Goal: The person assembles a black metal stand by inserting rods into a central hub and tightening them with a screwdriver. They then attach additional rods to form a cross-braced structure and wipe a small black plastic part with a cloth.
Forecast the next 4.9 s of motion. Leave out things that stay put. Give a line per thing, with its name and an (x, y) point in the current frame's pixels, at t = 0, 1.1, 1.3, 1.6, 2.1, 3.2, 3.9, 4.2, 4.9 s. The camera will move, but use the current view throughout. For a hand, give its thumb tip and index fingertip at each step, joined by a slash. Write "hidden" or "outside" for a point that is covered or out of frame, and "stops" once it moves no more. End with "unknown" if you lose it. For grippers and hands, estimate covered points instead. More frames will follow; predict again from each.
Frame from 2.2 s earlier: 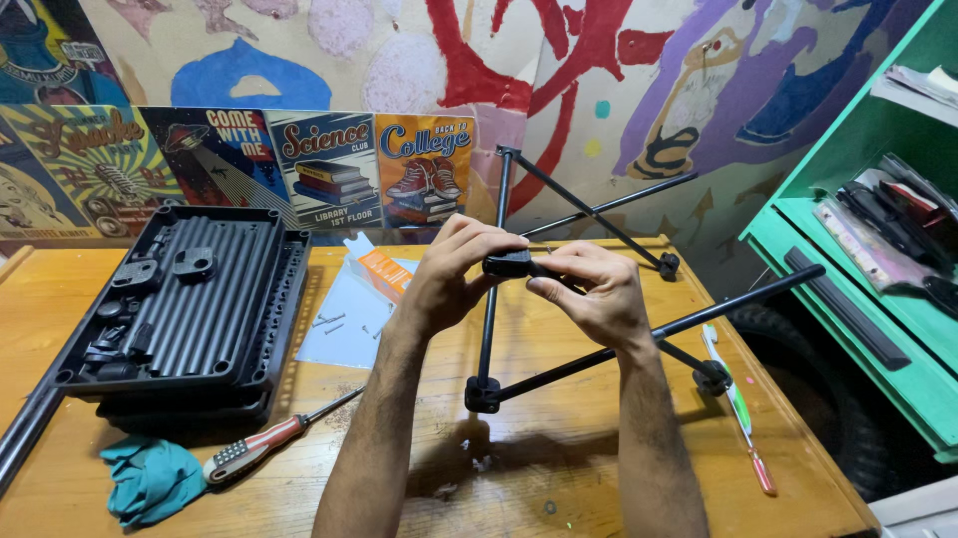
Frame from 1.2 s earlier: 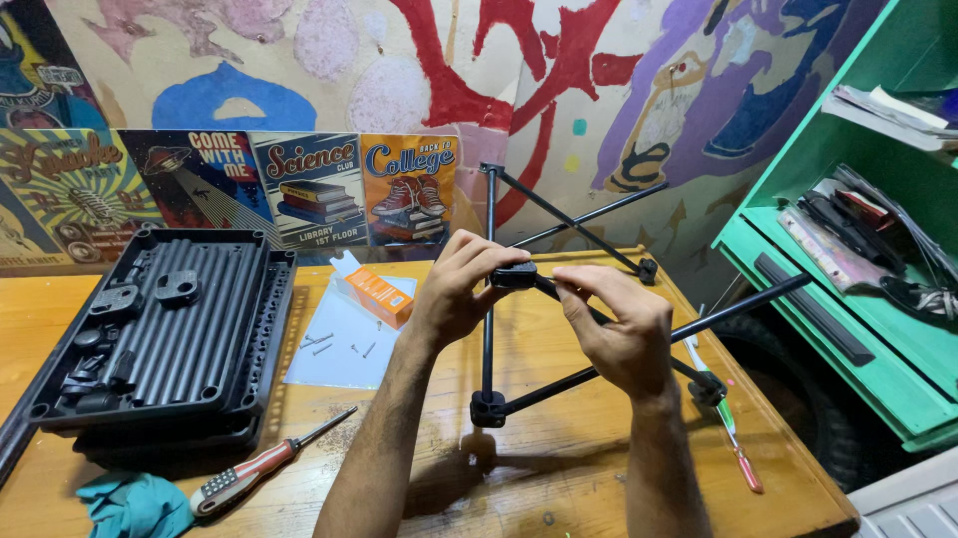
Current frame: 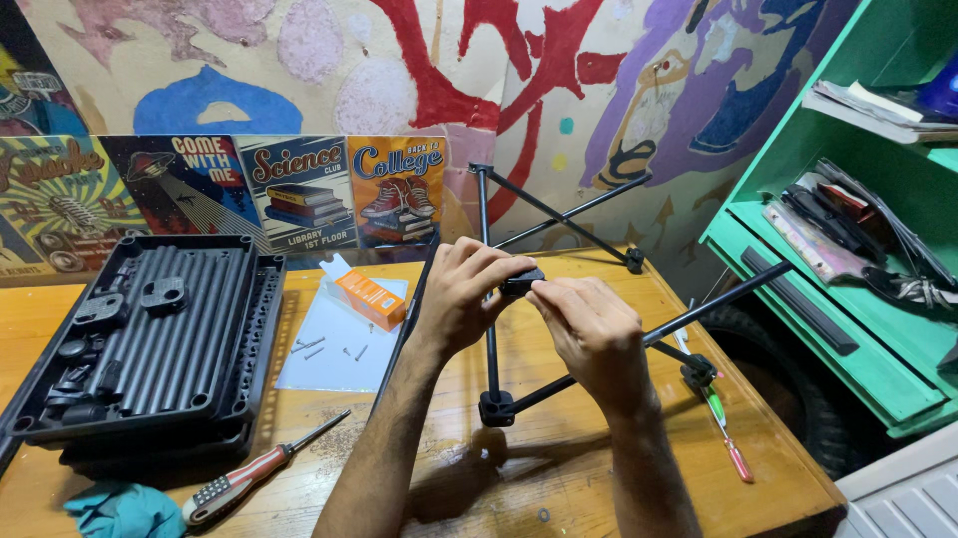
left hand: (526, 289)/(529, 261) (523, 299)/(538, 269) (522, 300)/(540, 271) (515, 306)/(542, 276) (516, 311)/(541, 279) stops
right hand: (532, 298)/(541, 285) (536, 311)/(560, 304) (542, 311)/(558, 308) (542, 308)/(563, 324) (547, 317)/(563, 314) (551, 324)/(569, 320) stops

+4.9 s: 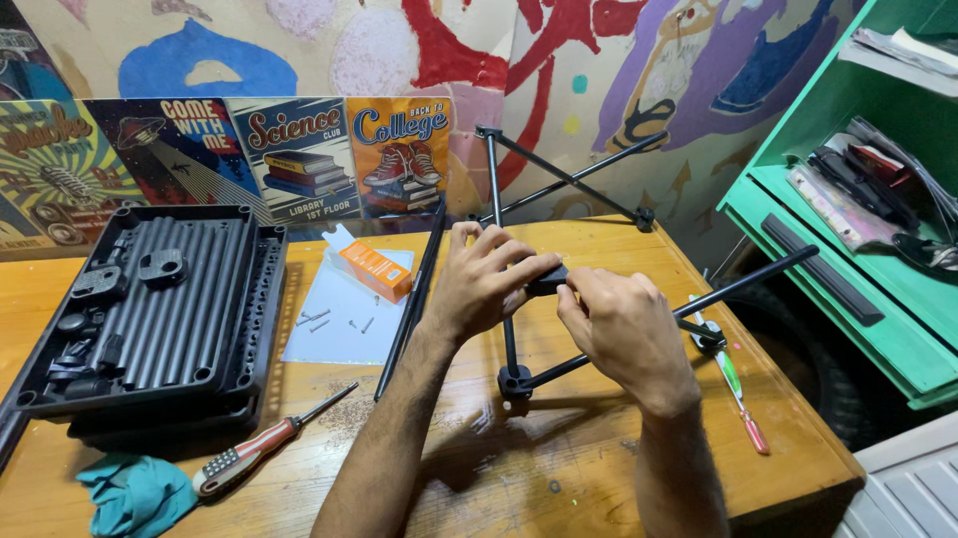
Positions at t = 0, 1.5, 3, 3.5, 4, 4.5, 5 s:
black folding rod stand with plastic hubs: (579, 284) (586, 296) (603, 330) (581, 340) stops
screwdriver with stars-and-stripes handle: (274, 438) (274, 438) (274, 438) (274, 438) (274, 438) (274, 442) (404, 451)
left hand: (520, 286)/(554, 256) (519, 298)/(552, 270) (529, 339)/(551, 312) (516, 372)/(524, 308) (331, 436)/(313, 413) (298, 431)/(302, 424) (400, 421)/(392, 400)
right hand: (561, 289)/(575, 295) (561, 302)/(570, 300) (554, 359)/(563, 326) (543, 380)/(554, 351) (369, 459)/(373, 434) (375, 485)/(370, 451) outside/(425, 448)

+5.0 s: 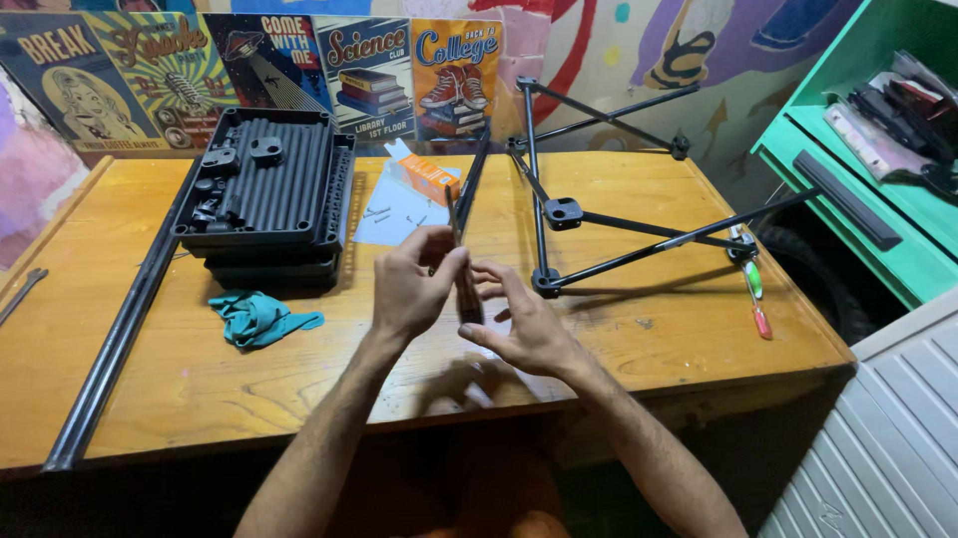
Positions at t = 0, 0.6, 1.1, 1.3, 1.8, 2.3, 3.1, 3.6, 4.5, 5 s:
black folding rod stand with plastic hubs: (599, 220) (607, 219) (618, 207) (625, 197) (639, 176) (645, 172) (623, 161) (609, 155) (599, 138) (597, 128)
screwdriver with stars-and-stripes handle: (463, 269) (632, 234) (655, 198) (669, 186) (734, 145) (778, 162) (707, 159) (671, 165) (646, 137) (647, 104)
left hand: (459, 252)/(454, 239) (598, 245)/(579, 189) (603, 209)/(596, 185) (608, 194)/(597, 172) (623, 164)/(601, 142) (622, 153)/(602, 135) (611, 110)/(587, 94) (598, 101)/(573, 84) (592, 74)/(568, 55) (586, 65)/(562, 51)
right hand: (464, 332)/(478, 267) (631, 268)/(649, 231) (657, 230)/(682, 203) (670, 219)/(696, 195) (712, 179)/(726, 148) (677, 199)/(740, 173) (656, 200)/(680, 171) (636, 199)/(646, 173) (615, 177)/(621, 151) (623, 148)/(647, 114)

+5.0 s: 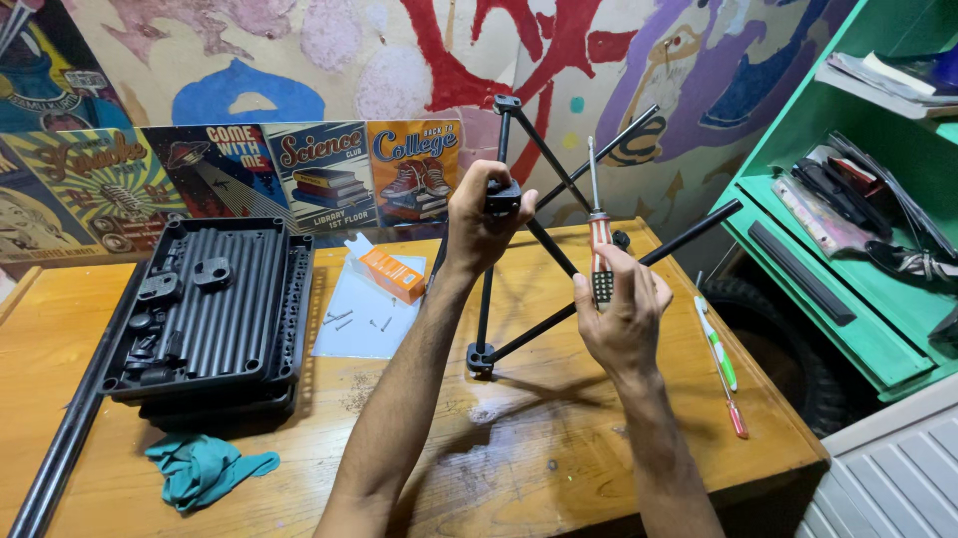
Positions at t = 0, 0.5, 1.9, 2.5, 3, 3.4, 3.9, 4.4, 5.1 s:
screwdriver with stars-and-stripes handle: (600, 235) (614, 256) (562, 256) (557, 250) (564, 251) (566, 265) (560, 276) (550, 279) (548, 283)
left hand: (534, 194)/(507, 182) (536, 194)/(512, 179) (530, 191)/(506, 176) (531, 191)/(506, 176) (532, 214)/(514, 176) (515, 215)/(512, 192) (518, 215)/(512, 196) (515, 216)/(510, 198) (508, 227)/(506, 205)
right hand: (580, 276)/(601, 248) (628, 281)/(668, 267) (581, 296)/(557, 251) (556, 282)/(551, 245) (577, 285)/(562, 243) (552, 289)/(594, 284) (542, 302)/(577, 275) (538, 324)/(552, 281) (532, 306)/(575, 300)

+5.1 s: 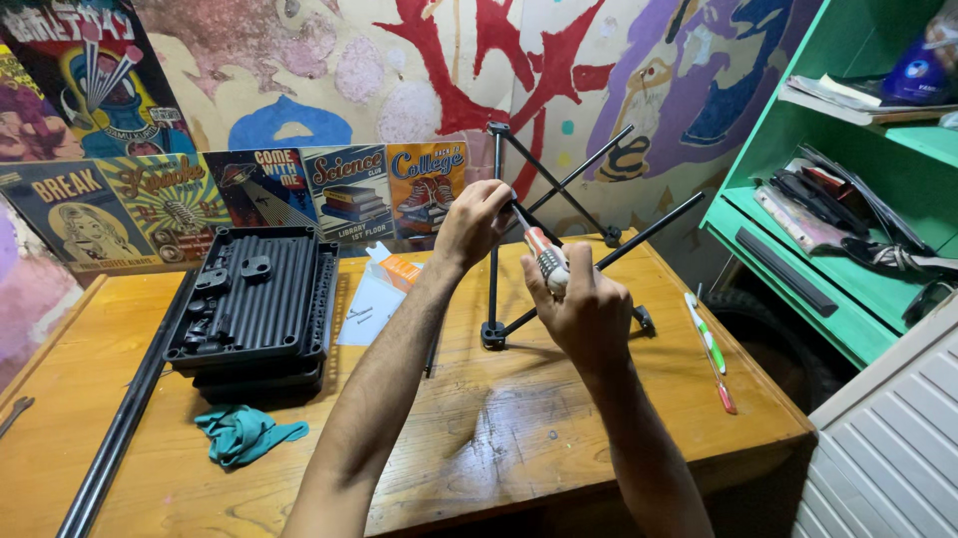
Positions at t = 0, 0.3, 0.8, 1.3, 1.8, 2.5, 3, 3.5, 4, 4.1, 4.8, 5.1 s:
screwdriver with stars-and-stripes handle: (539, 242) (532, 253) (546, 251) (549, 248) (602, 240) (557, 261) (552, 256) (554, 254) (551, 241) (553, 239) (564, 245) (563, 243)
right hand: (527, 260)/(561, 255) (524, 286)/(531, 239) (543, 278)/(563, 254) (547, 256)/(584, 263) (632, 199)/(639, 196) (523, 217)/(524, 214) (527, 208)/(530, 208) (529, 207)/(533, 206) (555, 227)/(569, 200) (556, 235)/(579, 203) (559, 271)/(595, 262) (557, 267)/(593, 259)

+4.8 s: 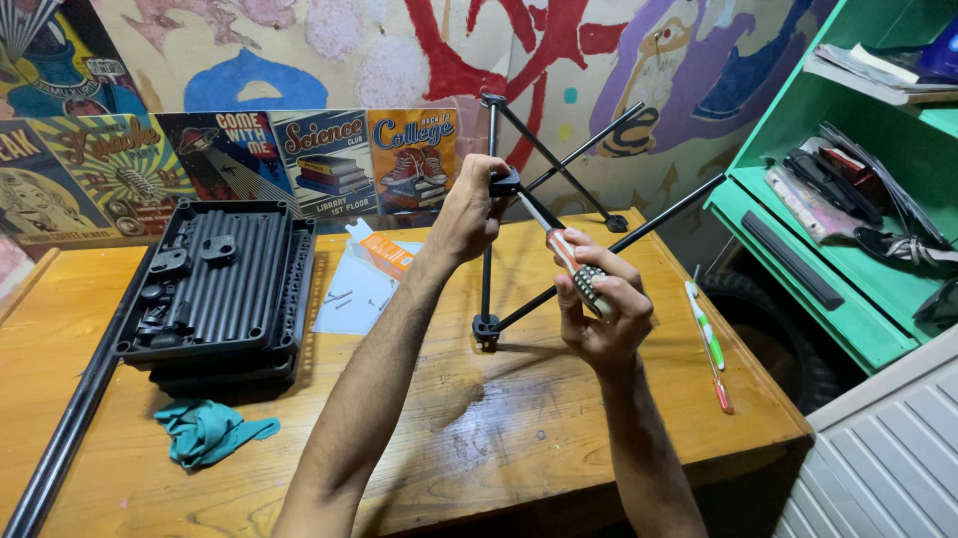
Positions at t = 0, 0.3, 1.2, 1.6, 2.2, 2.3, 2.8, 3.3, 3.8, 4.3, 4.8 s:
screwdriver with stars-and-stripes handle: (563, 250) (562, 247) (564, 239) (551, 247) (552, 246) (547, 246) (548, 255) (546, 251) (554, 253) (543, 258) (544, 260)
right hand: (556, 279)/(598, 273) (554, 275)/(597, 269) (566, 266)/(583, 240) (534, 277)/(575, 255) (531, 276)/(558, 240) (539, 289)/(559, 250) (530, 289)/(571, 256) (537, 271)/(573, 249) (545, 271)/(589, 276) (523, 275)/(576, 272) (531, 270)/(574, 275)

